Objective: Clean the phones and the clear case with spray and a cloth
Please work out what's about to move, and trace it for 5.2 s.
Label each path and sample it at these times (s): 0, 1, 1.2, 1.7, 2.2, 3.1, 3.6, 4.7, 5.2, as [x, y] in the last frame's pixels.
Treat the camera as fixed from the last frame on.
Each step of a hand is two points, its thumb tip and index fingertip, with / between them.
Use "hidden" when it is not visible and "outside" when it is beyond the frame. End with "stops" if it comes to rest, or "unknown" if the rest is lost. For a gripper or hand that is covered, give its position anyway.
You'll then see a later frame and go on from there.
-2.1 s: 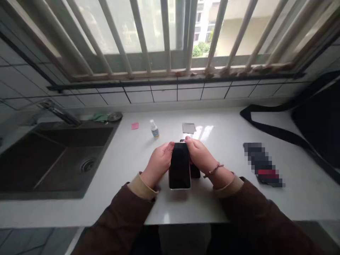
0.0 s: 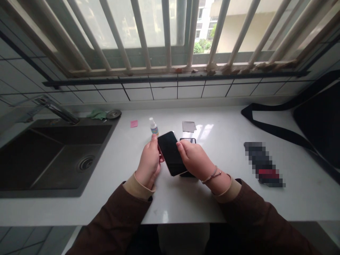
silver-edged smartphone: [172, 153] [169, 154] [173, 161] [169, 155] [158, 149] [158, 150] [153, 146] [158, 144] [165, 142]
clear phone case: [172, 154] [170, 155] [173, 162] [170, 155] [159, 149] [160, 149] [154, 148] [158, 145] [161, 142]
left hand: [157, 132]/[162, 144] [154, 134]/[166, 140] [163, 137]/[167, 151] [152, 135]/[163, 143] [134, 135]/[151, 138] [136, 134]/[152, 138] [128, 136]/[146, 137] [137, 133]/[161, 131] [156, 140]/[162, 134]
right hand: [177, 143]/[179, 153] [177, 143]/[179, 155] [184, 137]/[183, 154] [178, 141]/[178, 155] [171, 149]/[174, 164] [170, 149]/[173, 164] [172, 151]/[172, 166] [177, 142]/[173, 149] [166, 155]/[168, 140]

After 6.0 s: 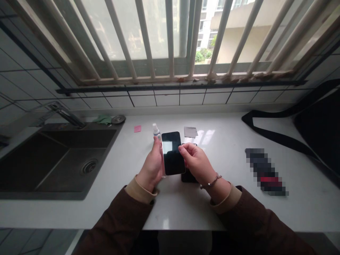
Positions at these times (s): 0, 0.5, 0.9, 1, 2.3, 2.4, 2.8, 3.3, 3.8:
silver-edged smartphone: [173, 153] [179, 152] [176, 158] [176, 159] [175, 162] stops
clear phone case: [162, 156] [151, 161] [150, 161] [151, 161] [146, 157] stops
black smartphone: [190, 169] [190, 169] [190, 169] [190, 169] [190, 166] [190, 165] [190, 164] [196, 163] [197, 163]
black phone case: [190, 171] [190, 171] [190, 171] [190, 171] [190, 167] [190, 166] [190, 165] [196, 165] [197, 165]
left hand: [158, 137]/[172, 140] [149, 148]/[149, 150] [156, 150]/[145, 148] [159, 153]/[147, 148] [178, 182]/[182, 144] [177, 182]/[181, 145] [178, 182]/[181, 146] [178, 183]/[180, 147] [179, 184]/[179, 147]
right hand: [179, 147]/[180, 153] [182, 146]/[184, 152] [180, 152]/[182, 157] [179, 153]/[181, 158] [184, 150]/[186, 148] [185, 149]/[190, 145] [184, 157]/[189, 147] [194, 151]/[203, 142] [250, 156]/[262, 147]

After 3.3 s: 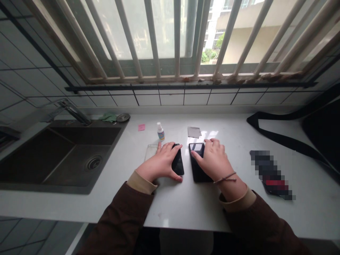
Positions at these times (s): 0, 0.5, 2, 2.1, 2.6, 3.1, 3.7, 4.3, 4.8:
silver-edged smartphone: [178, 161] [177, 161] [175, 160] [175, 160] [177, 163] [178, 163] [179, 173] stops
black smartphone: [200, 163] [200, 163] [200, 163] [200, 163] [200, 163] [200, 163] [198, 152] [189, 152] [188, 153]
black phone case: [200, 164] [200, 164] [200, 164] [200, 164] [200, 164] [200, 164] [198, 153] [189, 153] [188, 154]
left hand: [181, 182]/[183, 146] [182, 183]/[182, 147] [161, 150]/[163, 145] [161, 150]/[162, 145] [181, 154]/[180, 145] [186, 161]/[183, 146] [199, 168]/[200, 152] [182, 146]/[181, 156] [181, 147]/[179, 156]
right hand: [197, 150]/[207, 142] [254, 158]/[267, 150] [190, 150]/[195, 148] [191, 150]/[196, 148] [189, 150]/[197, 145] [190, 152]/[197, 146] [195, 140]/[199, 130] [204, 131]/[195, 137] [202, 133]/[195, 139]

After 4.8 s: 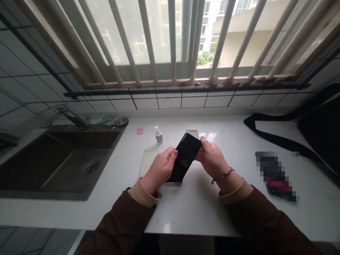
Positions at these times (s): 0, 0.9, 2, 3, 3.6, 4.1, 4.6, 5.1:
black smartphone: [185, 157] [185, 157] [172, 148] [174, 145] [171, 145] [171, 146] [166, 150] [169, 148]
black phone case: [185, 159] [185, 159] [172, 150] [174, 146] [171, 146] [171, 147] [166, 152] [168, 150]
left hand: [178, 151]/[177, 160] [177, 152]/[176, 161] [165, 143]/[169, 140] [176, 150]/[178, 149] [173, 148]/[174, 148] [174, 151]/[177, 147] [171, 153]/[169, 138] [179, 153]/[171, 143]
right hand: [199, 136]/[192, 143] [200, 136]/[195, 143] [183, 151]/[180, 151] [198, 137]/[189, 145] [195, 139]/[185, 148] [193, 140]/[182, 145] [185, 147]/[180, 149] [177, 170]/[175, 152]

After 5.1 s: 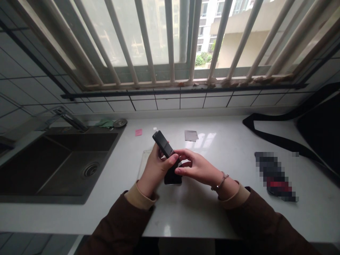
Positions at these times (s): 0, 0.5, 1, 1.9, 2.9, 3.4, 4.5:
black smartphone: [167, 150] [181, 152] [184, 150] [219, 154] [227, 160] stops
black phone case: [166, 152] [174, 152] [173, 148] [168, 153] [173, 153] [185, 159] [198, 163]
left hand: [178, 154]/[170, 145] [184, 159]/[185, 147] [182, 157]/[180, 141] [166, 146]/[175, 142] [168, 147]/[177, 144] [189, 168]/[187, 144] [182, 153]/[180, 149]
right hand: [175, 172]/[173, 153] [177, 172]/[178, 147] [175, 173]/[181, 145] [214, 159]/[225, 152] [208, 149]/[217, 138] [183, 175]/[185, 151] [211, 157]/[222, 153]

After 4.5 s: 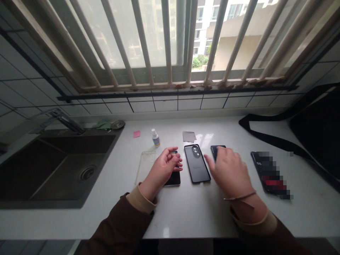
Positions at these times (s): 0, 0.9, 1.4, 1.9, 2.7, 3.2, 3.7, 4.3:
smartphone with red on-screen button: [270, 175] [278, 175] [282, 176] stops
small spray bottle: [156, 138] [156, 138] [156, 138] [156, 138] [154, 139] [156, 148] [152, 150] [152, 149]
clear bottle cap: [154, 131] [154, 131] [154, 131] [154, 131] [152, 131] [156, 141] [168, 133] [172, 131]
left hand: [181, 153]/[179, 150] [180, 154]/[178, 151] [181, 154]/[179, 151] [179, 153]/[177, 152] [152, 145]/[154, 148] [160, 148]/[160, 149] [163, 146]/[161, 151] [162, 147]/[162, 149]

